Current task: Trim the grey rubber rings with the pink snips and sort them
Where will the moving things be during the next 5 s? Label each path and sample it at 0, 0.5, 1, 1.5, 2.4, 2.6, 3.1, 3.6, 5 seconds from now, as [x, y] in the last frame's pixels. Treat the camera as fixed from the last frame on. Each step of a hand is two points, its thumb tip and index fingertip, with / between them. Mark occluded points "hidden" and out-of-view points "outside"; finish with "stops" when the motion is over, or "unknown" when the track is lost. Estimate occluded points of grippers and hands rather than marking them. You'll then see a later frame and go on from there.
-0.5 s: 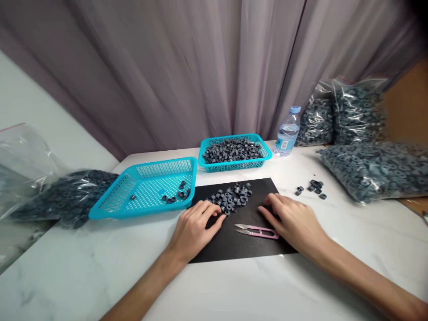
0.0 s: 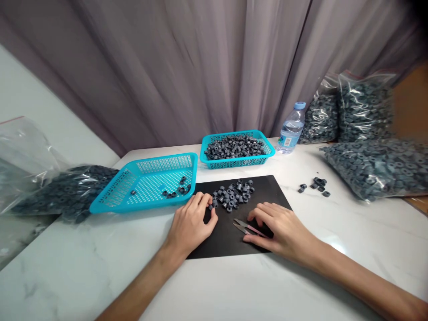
pink thread snips: [253, 231] [262, 216] [258, 213] stops
grey rubber ring: [211, 206] [213, 211] [239, 220] [243, 226] [243, 227] [244, 229] [244, 230] [244, 230] [246, 233]
left hand: [210, 208]/[212, 207] [216, 211]/[217, 211] [237, 224]/[238, 220] [241, 229]/[241, 224] [244, 225]/[244, 230] [244, 226]/[244, 232] [243, 228]/[244, 235] [245, 228]/[243, 233] [244, 232]/[243, 231]
right hand: [246, 237]/[254, 226] [257, 219]/[258, 215] [249, 228]/[246, 224] [251, 230]/[248, 226] [250, 237]/[247, 226] [251, 238]/[244, 226] [251, 236]/[246, 228] stops

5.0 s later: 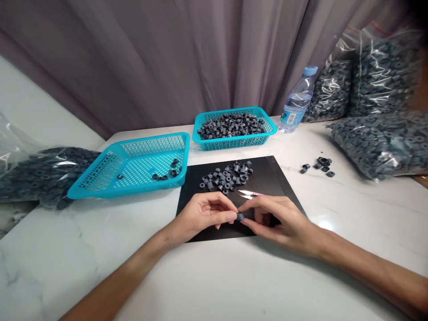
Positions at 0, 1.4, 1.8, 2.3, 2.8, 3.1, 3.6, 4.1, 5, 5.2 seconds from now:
pink thread snips: [256, 195] [256, 195] [256, 194] [256, 195] [256, 196] [260, 199] [261, 188] [249, 202] stops
grey rubber ring: [240, 217] [241, 216] [241, 213] [241, 214] [241, 213] [237, 209] [234, 206] [232, 202] stops
left hand: [238, 216]/[236, 215] [239, 218]/[236, 214] [239, 217]/[237, 216] [242, 217]/[236, 216] [242, 218]/[238, 211] [240, 217]/[232, 209] [236, 211]/[230, 205] [233, 204]/[229, 199] [236, 205]/[228, 199] [236, 206]/[229, 200]
right hand: [247, 222]/[241, 213] [247, 219]/[243, 214] [250, 216]/[243, 213] [248, 215]/[241, 212] [255, 204]/[252, 198] [260, 202]/[264, 195] [267, 189]/[267, 196] [253, 205]/[239, 204] [256, 205]/[242, 197] [256, 207]/[242, 198]

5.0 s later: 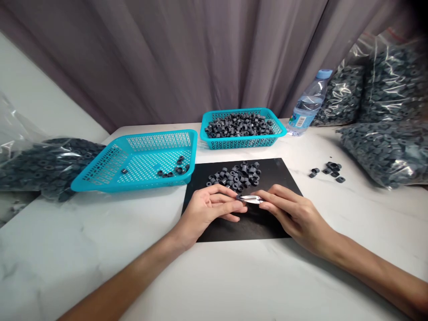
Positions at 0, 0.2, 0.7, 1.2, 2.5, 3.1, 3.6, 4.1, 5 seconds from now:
right hand: [266, 206]/[251, 197] [265, 207]/[251, 198] [265, 208]/[252, 197] [266, 208]/[253, 199] [268, 206]/[256, 199] [268, 206]/[254, 198] [269, 204]/[257, 200] [271, 196]/[259, 196] [268, 205]/[255, 195]

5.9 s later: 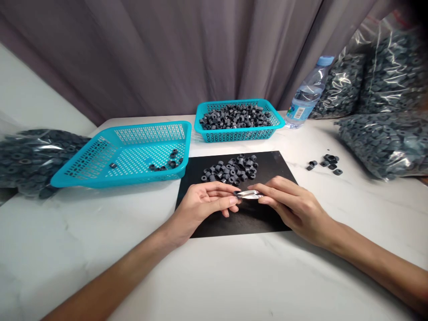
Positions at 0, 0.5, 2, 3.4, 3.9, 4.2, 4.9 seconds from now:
pink thread snips: [257, 195] [257, 195] [258, 195] [259, 195] [264, 191] [263, 190] [270, 208]
right hand: [264, 201]/[249, 189] [263, 202]/[250, 190] [265, 202]/[251, 191] [265, 201]/[252, 189] [270, 197]/[257, 188] [270, 194]/[256, 186] [264, 204]/[251, 198]

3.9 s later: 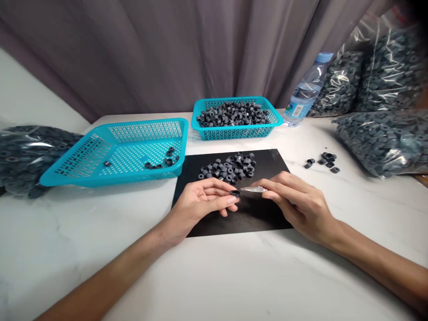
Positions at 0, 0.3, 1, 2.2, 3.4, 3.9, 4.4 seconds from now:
pink thread snips: [261, 190] [261, 189] [267, 207] [265, 176] [256, 181] [252, 190] [251, 191]
right hand: [267, 196]/[254, 187] [268, 193]/[253, 184] [261, 203]/[248, 197] [264, 180]/[256, 174] [259, 184]/[248, 177] [258, 193]/[239, 189] [258, 195]/[241, 191]

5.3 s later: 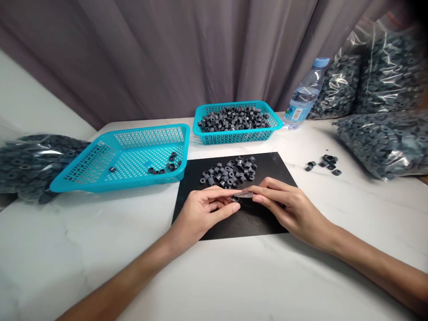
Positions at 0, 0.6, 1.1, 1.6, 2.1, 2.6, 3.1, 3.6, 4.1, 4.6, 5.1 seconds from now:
left hand: [240, 205]/[244, 192] [240, 206]/[243, 194] [240, 206]/[245, 192] [240, 206]/[244, 193] [240, 207]/[244, 192] [240, 207]/[244, 195] [238, 204]/[243, 194] [243, 205]/[241, 195] [238, 202]/[241, 193] [241, 203]/[235, 197] [244, 206]/[231, 198]
right hand: [259, 199]/[244, 196] [261, 196]/[246, 191] [258, 200]/[245, 200] [262, 197]/[247, 193] [260, 199]/[244, 195] [263, 194]/[249, 189] [264, 192]/[248, 186] [263, 193]/[248, 188] [264, 191]/[250, 188] [262, 192]/[249, 189] [263, 196]/[247, 188]

